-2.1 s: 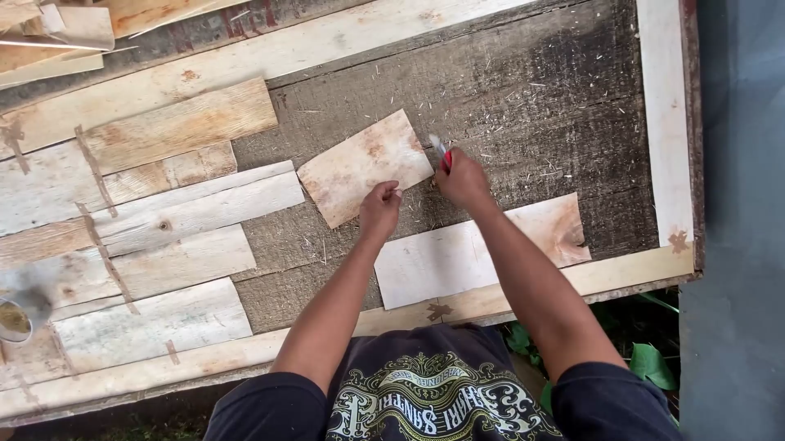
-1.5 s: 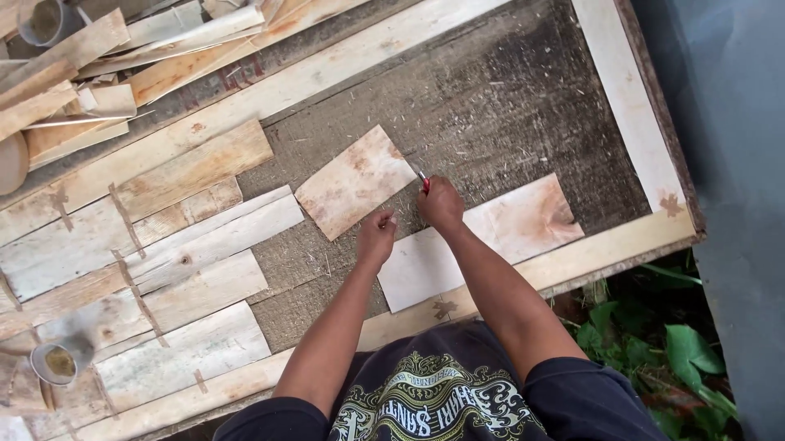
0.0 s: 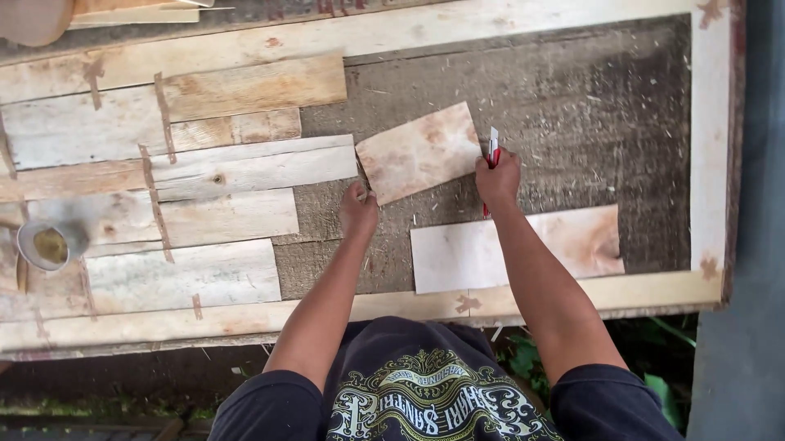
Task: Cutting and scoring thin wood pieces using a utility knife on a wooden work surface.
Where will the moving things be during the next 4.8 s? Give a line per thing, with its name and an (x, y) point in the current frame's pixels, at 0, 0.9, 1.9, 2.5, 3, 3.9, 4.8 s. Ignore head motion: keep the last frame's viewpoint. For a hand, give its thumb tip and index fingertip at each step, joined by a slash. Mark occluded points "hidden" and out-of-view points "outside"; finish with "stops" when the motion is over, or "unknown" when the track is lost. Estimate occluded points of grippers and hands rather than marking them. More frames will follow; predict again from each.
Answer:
red utility knife: (492, 159) (420, 255) (383, 265) (410, 255) (409, 262) (395, 270) (393, 273)
short mottled veneer piece: (420, 153) (353, 241) (323, 187) (327, 213) (345, 258) (331, 263) (331, 262)
left hand: (376, 193)/(361, 183) (296, 254)/(301, 247) (269, 233)/(263, 224) (275, 245)/(267, 236) (299, 272)/(292, 261) (277, 281)/(282, 272) (288, 277)/(283, 262)
right hand: (482, 159)/(491, 154) (407, 251)/(414, 249) (367, 264)/(376, 267) (400, 245)/(407, 241) (391, 263)/(411, 251) (377, 270)/(393, 265) (379, 273)/(391, 265)

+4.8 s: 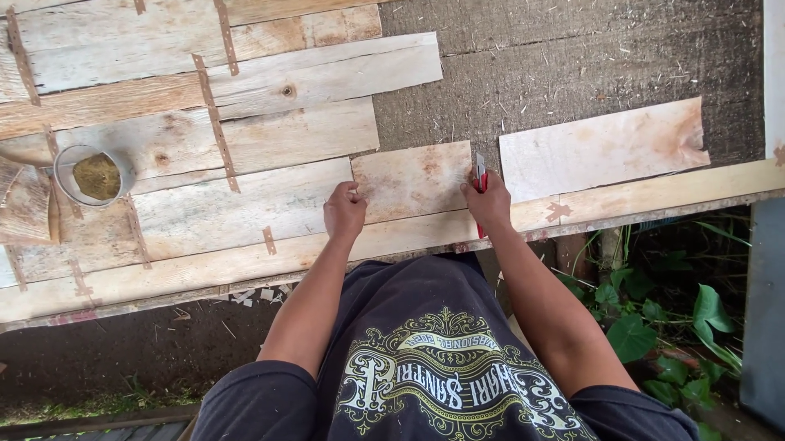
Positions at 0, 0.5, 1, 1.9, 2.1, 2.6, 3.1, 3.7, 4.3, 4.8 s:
red utility knife: (481, 187) (481, 190) (478, 184) (476, 188) (476, 189) (476, 188) (476, 186) (512, 192) (597, 199) (659, 158)
short mottled veneer piece: (412, 183) (412, 182) (412, 182) (412, 184) (413, 183) (412, 182) (414, 182) (420, 182) (429, 180) (429, 180)
long pale veneer strip with a notched brown end: (602, 149) (602, 149) (602, 149) (602, 149) (602, 149) (602, 149) (602, 149) (602, 149) (602, 148) (629, 104)
left hand: (366, 203)/(358, 189) (370, 207)/(360, 176) (372, 204)/(357, 165) (376, 220)/(351, 160) (376, 219)/(350, 161) (375, 219)/(350, 163) (375, 220)/(350, 162) (391, 205)/(367, 168) (531, 217)/(524, 175) (529, 140)/(526, 127)
right hand: (466, 189)/(476, 181) (469, 187)/(477, 175) (461, 192)/(473, 183) (464, 196)/(473, 181) (463, 196)/(474, 184) (462, 195)/(473, 179) (461, 193)/(474, 177) (498, 191)/(508, 183) (587, 184)/(592, 189) (654, 140)/(659, 145)

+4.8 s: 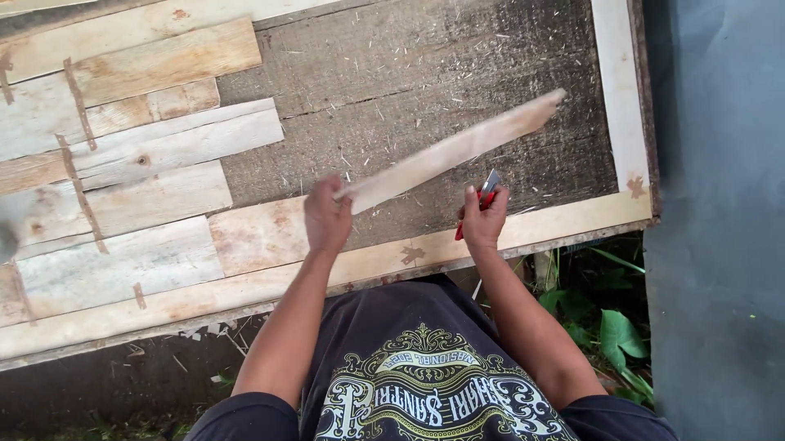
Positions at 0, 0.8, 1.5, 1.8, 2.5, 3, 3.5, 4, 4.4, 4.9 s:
red utility knife: (480, 203) (519, 142) (526, 207) (525, 214) (521, 217) (519, 216) (519, 214) stops
long pale veneer strip with a notched brown end: (448, 153) (423, 143) (427, 196) (430, 201) (424, 201) stops
left hand: (350, 195)/(340, 185) (344, 182)/(324, 179) (321, 196)/(325, 206) (320, 200)/(322, 207) (378, 253)/(374, 213) (368, 250)/(369, 214) (328, 241)/(327, 209) stops
right hand: (472, 187)/(480, 190) (516, 128)/(513, 121) (513, 199)/(519, 197) (509, 205)/(517, 205) (509, 206)/(519, 202) (508, 204)/(521, 197) (510, 200)/(518, 199) stops

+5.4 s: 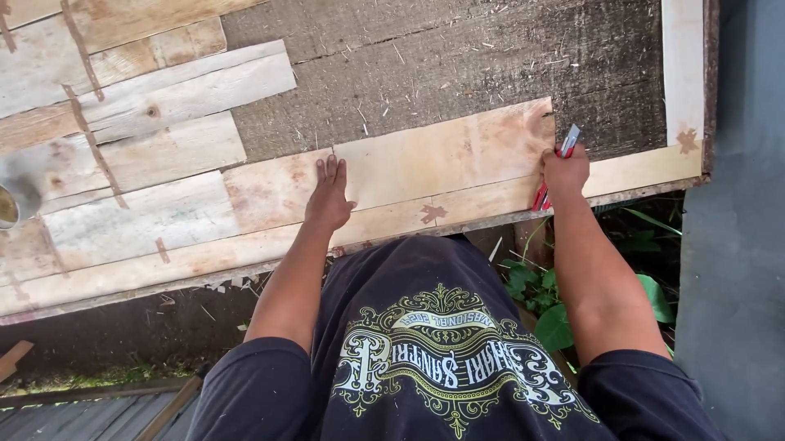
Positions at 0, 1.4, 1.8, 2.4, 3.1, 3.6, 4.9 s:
red utility knife: (558, 167) (562, 152) (561, 160) (420, 170) (352, 204) (353, 206) (350, 194)
left hand: (354, 204)/(340, 162) (355, 207)/(340, 162) (356, 205)/(341, 162) (306, 192)/(295, 174) (236, 216)/(234, 203) (221, 214)/(224, 204) (213, 202)/(203, 188)
right hand: (540, 152)/(548, 148) (549, 158)/(557, 157) (549, 159)/(557, 156) (403, 173)/(412, 165) (336, 197)/(344, 188) stops

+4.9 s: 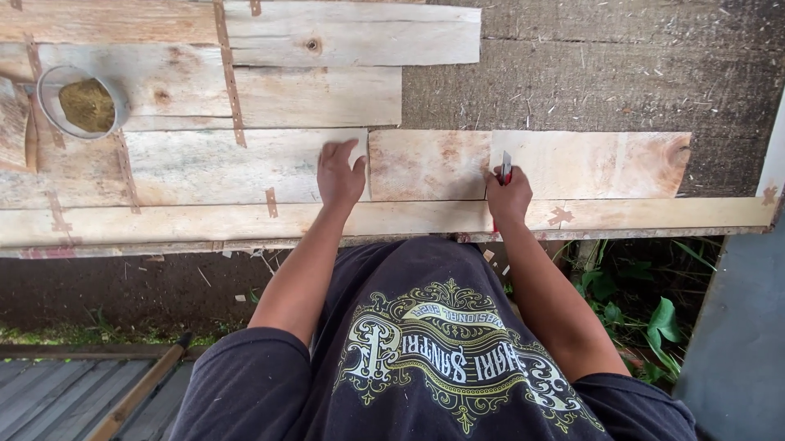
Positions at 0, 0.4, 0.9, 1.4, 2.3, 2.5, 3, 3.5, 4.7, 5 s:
red utility knife: (503, 181) (445, 176) (443, 173) (443, 174) (446, 165) (435, 157) (318, 167) (7, 121) (19, 31) (40, 74)
left hand: (362, 160)/(355, 142) (379, 175)/(363, 128) (377, 173)/(362, 127) (375, 173)/(361, 128) (378, 191)/(364, 163) (366, 191)/(362, 187) (237, 185)/(244, 191) outside outside (24, 144)/(8, 155)
right hand: (488, 177)/(496, 174) (430, 190)/(437, 152) (428, 189)/(435, 151) (427, 188)/(436, 149) (433, 180)/(437, 148) (423, 171)/(427, 143) (290, 176)/(295, 152) outside outside outside/(12, 47)

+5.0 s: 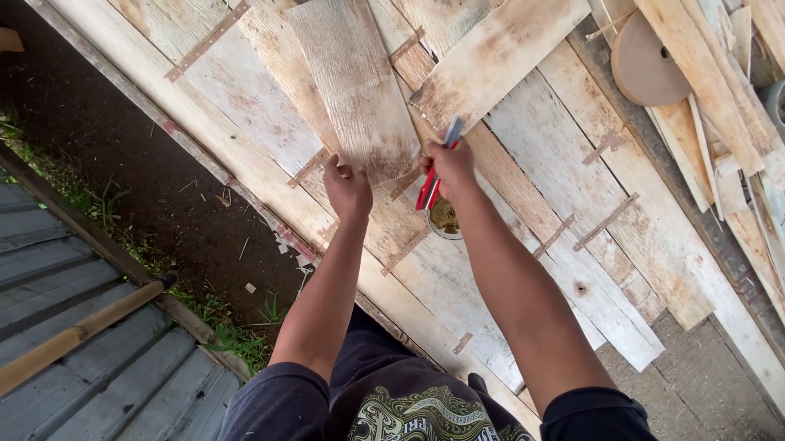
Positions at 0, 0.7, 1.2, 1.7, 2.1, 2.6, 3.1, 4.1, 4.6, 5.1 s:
red utility knife: (439, 165) (482, 202) (511, 319) (542, 423) outside outside outside outside outside outside
rough-grained veneer strip with brown stains: (355, 88) (490, 99) (572, 233) (620, 380) outside outside outside outside outside (684, 438)
left hand: (364, 169)/(337, 156) (427, 170)/(425, 146) (483, 246)/(489, 234) (544, 335)/(549, 315) (549, 408)/(549, 408) (549, 415)/(549, 414) (576, 422)/(576, 421) (606, 428)/(605, 425) (617, 434)/(616, 434) (605, 437)/(606, 438)
right hand: (428, 141)/(440, 135) (480, 177)/(491, 174) (517, 296)/(526, 297) (557, 406)/(558, 409) outside outside outside outside outside outside

